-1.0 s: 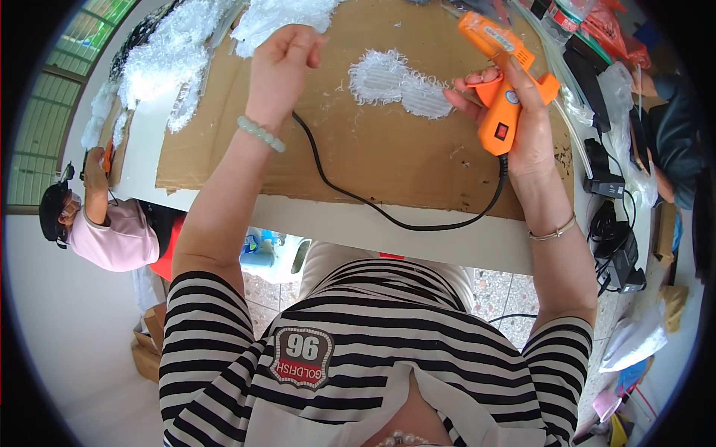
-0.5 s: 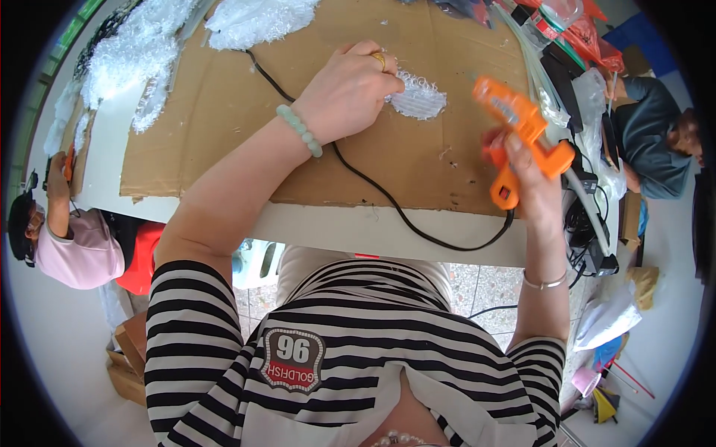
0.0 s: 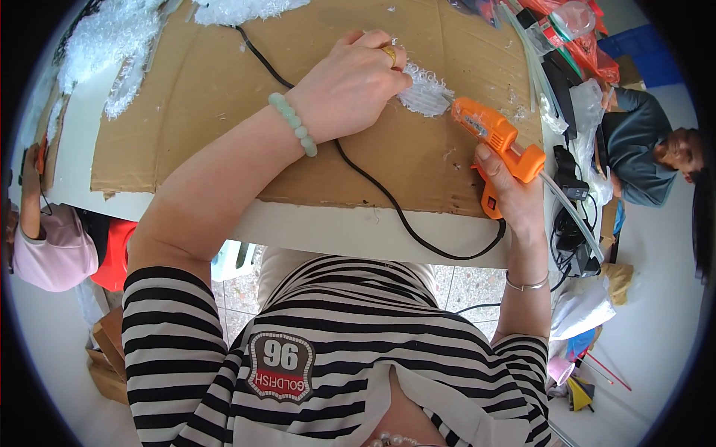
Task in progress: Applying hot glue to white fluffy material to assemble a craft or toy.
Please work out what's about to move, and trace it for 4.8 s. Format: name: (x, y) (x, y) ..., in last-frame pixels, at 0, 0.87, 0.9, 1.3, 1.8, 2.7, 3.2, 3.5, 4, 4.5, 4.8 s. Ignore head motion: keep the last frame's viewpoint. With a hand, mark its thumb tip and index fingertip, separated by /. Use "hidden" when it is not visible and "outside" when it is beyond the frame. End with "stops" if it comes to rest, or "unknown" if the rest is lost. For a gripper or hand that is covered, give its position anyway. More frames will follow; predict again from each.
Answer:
orange hot glue gun: (499, 135) (498, 139) (498, 139) (491, 142) (481, 132) (501, 135) (519, 136) (501, 133) (500, 125) (551, 115) (539, 89)
left hand: (381, 85)/(392, 87) (382, 86)/(390, 88) (383, 86)/(390, 88) (383, 85)/(390, 88) (380, 84)/(397, 86) (379, 78)/(407, 73) (393, 79)/(408, 72) (403, 100)/(407, 77) (397, 103)/(406, 73) (399, 101)/(402, 83) (395, 97)/(395, 90)
right hand: (478, 150)/(480, 143) (479, 156)/(479, 149) (478, 156)/(479, 150) (470, 158)/(472, 156) (459, 152)/(463, 149) (481, 153)/(481, 154) (500, 154)/(498, 153) (483, 151)/(487, 153) (485, 144)/(486, 142) (550, 116)/(529, 121) (539, 76)/(518, 81)

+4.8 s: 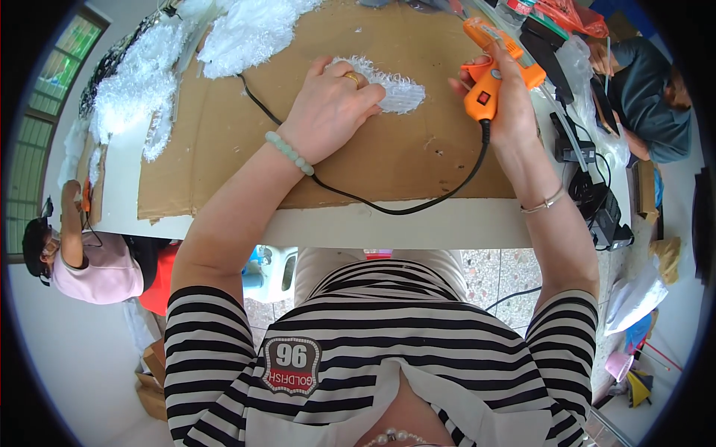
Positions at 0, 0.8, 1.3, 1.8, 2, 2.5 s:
orange hot glue gun: (502, 58) (479, 61) stops
left hand: (374, 107)/(371, 101) (374, 113)/(382, 105) (370, 98)/(364, 93) (366, 77)/(362, 56) (397, 95)/(397, 80) (382, 93)/(381, 69)
right hand: (498, 46)/(481, 58) (472, 51)/(457, 61) (469, 50)/(453, 65) (469, 51)/(453, 63) (466, 53)/(451, 66) (465, 50)/(452, 70)

